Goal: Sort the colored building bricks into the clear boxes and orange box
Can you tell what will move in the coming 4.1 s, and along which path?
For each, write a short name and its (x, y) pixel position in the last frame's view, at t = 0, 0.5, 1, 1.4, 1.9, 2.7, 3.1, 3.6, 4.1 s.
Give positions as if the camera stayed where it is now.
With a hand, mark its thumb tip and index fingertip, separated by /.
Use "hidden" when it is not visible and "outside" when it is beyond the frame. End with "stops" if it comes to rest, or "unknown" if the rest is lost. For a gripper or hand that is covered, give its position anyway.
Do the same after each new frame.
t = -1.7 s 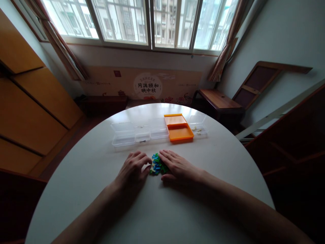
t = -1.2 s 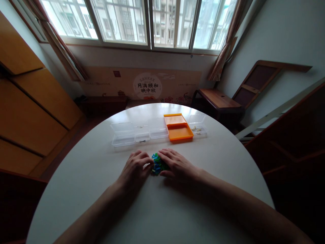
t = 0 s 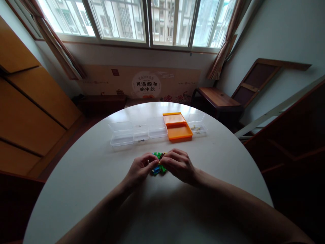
small cream brick: (160, 162) (191, 130) (200, 126) hidden hidden hidden hidden hidden hidden
small cream brick: hidden hidden hidden hidden hidden (157, 163) (168, 150) (197, 128) (197, 129)
left hand: (160, 161)/(158, 165) (153, 160)/(153, 161) (152, 160)/(153, 160) (144, 168)/(149, 167) (148, 170)/(151, 171) (155, 163)/(155, 165) (152, 161)/(153, 163) (151, 161)/(152, 161) (145, 163)/(150, 164)
right hand: (163, 165)/(162, 167) (192, 129)/(190, 130) (201, 125)/(200, 125) (195, 129)/(194, 128) (185, 135)/(184, 135) (159, 165)/(159, 167) (169, 150)/(169, 153) (198, 127)/(197, 128) (198, 127)/(197, 129)

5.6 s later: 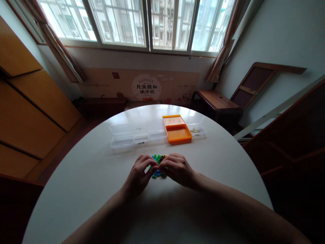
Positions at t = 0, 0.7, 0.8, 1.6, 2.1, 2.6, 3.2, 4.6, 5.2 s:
small cream brick: (158, 166) (199, 130) (199, 130) hidden hidden hidden hidden hidden hidden
left hand: (158, 166)/(157, 170) (152, 163)/(150, 168) (152, 163)/(150, 168) (150, 168)/(150, 168) (151, 167)/(152, 168) (153, 168)/(154, 169) (153, 167)/(149, 166) (151, 166)/(153, 166) (154, 164)/(155, 165)
right hand: (160, 170)/(161, 171) (199, 126)/(199, 128) (199, 126)/(200, 128) (189, 133)/(187, 133) (166, 156)/(164, 155) (157, 171)/(154, 170) (169, 152)/(170, 151) (174, 147)/(172, 147) (161, 165)/(160, 166)

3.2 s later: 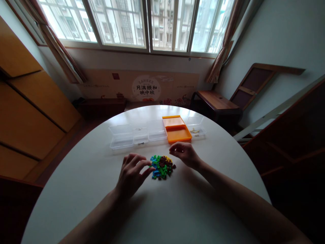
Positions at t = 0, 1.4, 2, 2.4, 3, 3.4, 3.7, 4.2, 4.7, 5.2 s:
small green brick: hidden hidden (157, 164) (177, 136) (180, 137) stops
left hand: (154, 167)/(150, 167) (151, 166)/(154, 166) (155, 164)/(155, 166) (153, 164)/(154, 162) (153, 165)/(160, 160) (151, 165)/(157, 163) (150, 166)/(156, 163) stops
right hand: (169, 153)/(170, 152) (175, 147)/(172, 148) (162, 166)/(161, 167) (179, 136)/(178, 136) (182, 138)/(179, 137) (179, 141)/(176, 142) stops

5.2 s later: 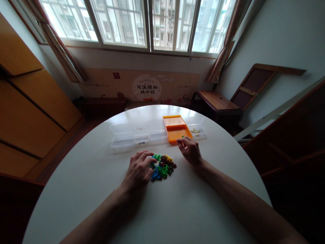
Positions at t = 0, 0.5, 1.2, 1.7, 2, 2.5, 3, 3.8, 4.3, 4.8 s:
small green brick: hidden hidden (157, 161) (175, 131) (173, 137) stops
small green brick: hidden hidden hidden hidden hidden hidden (154, 161) (177, 135) stops
left hand: (149, 167)/(156, 164) (152, 166)/(156, 165) (157, 162)/(156, 164) (139, 163)/(145, 161) (144, 164)/(148, 162) (149, 163)/(149, 164) (153, 162)/(152, 163) (152, 159)/(151, 158) (152, 162)/(158, 155) (152, 164)/(156, 162)
right hand: (179, 143)/(177, 143) (179, 143)/(176, 144) (160, 164)/(159, 165) (178, 133)/(176, 133) (177, 132)/(175, 130) (175, 137)/(173, 137) (162, 153)/(160, 153) (178, 135)/(177, 136) (180, 135)/(178, 135) (179, 138)/(176, 137)

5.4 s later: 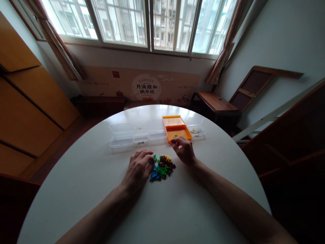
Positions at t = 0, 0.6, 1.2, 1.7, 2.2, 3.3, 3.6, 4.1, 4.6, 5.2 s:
small green brick: hidden (155, 161) (169, 143) (181, 134) hidden (179, 137) stops
small green brick: hidden hidden hidden hidden hidden (155, 157) (155, 158) (176, 135) stops
left hand: (152, 163)/(153, 164) (154, 161)/(153, 163) (153, 162)/(155, 157) (153, 162)/(155, 159) (151, 162)/(156, 161) (154, 161)/(155, 159) (153, 161)/(154, 160) (152, 161)/(154, 160) (147, 159)/(150, 155) (147, 161)/(150, 160)
right hand: (173, 143)/(171, 144) (156, 162)/(154, 163) (170, 143)/(169, 145) (182, 134)/(180, 134) (180, 137)/(178, 138) (158, 159)/(156, 158) (156, 162)/(155, 162) (178, 136)/(176, 136) (184, 134)/(182, 131) (171, 145)/(168, 146)

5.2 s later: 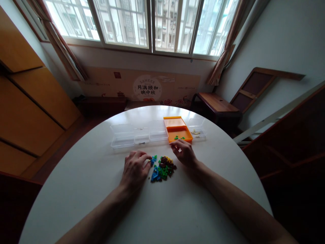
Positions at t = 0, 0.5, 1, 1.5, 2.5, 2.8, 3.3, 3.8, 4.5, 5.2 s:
small blue brick: hidden hidden hidden (154, 163) (123, 141) (123, 142) (124, 144) (125, 147) stops
small blue brick: hidden hidden hidden hidden (143, 173) (143, 173) (147, 168) (151, 162) (153, 159) (125, 149)
left hand: (149, 161)/(152, 160) (151, 163)/(153, 162) (152, 163)/(154, 163) (152, 163)/(155, 163) (121, 142)/(120, 141) (124, 144)/(123, 144) (127, 146)/(127, 146) (143, 155)/(145, 152) (151, 159)/(152, 159) (120, 144)/(118, 139)
right hand: (173, 146)/(170, 147) (170, 149)/(167, 151) (158, 162)/(157, 162) (158, 163)/(157, 163) (157, 160)/(155, 159) (153, 169)/(149, 165) (148, 180)/(150, 183) (152, 164)/(152, 166) (155, 161)/(154, 158) (161, 167)/(157, 167)

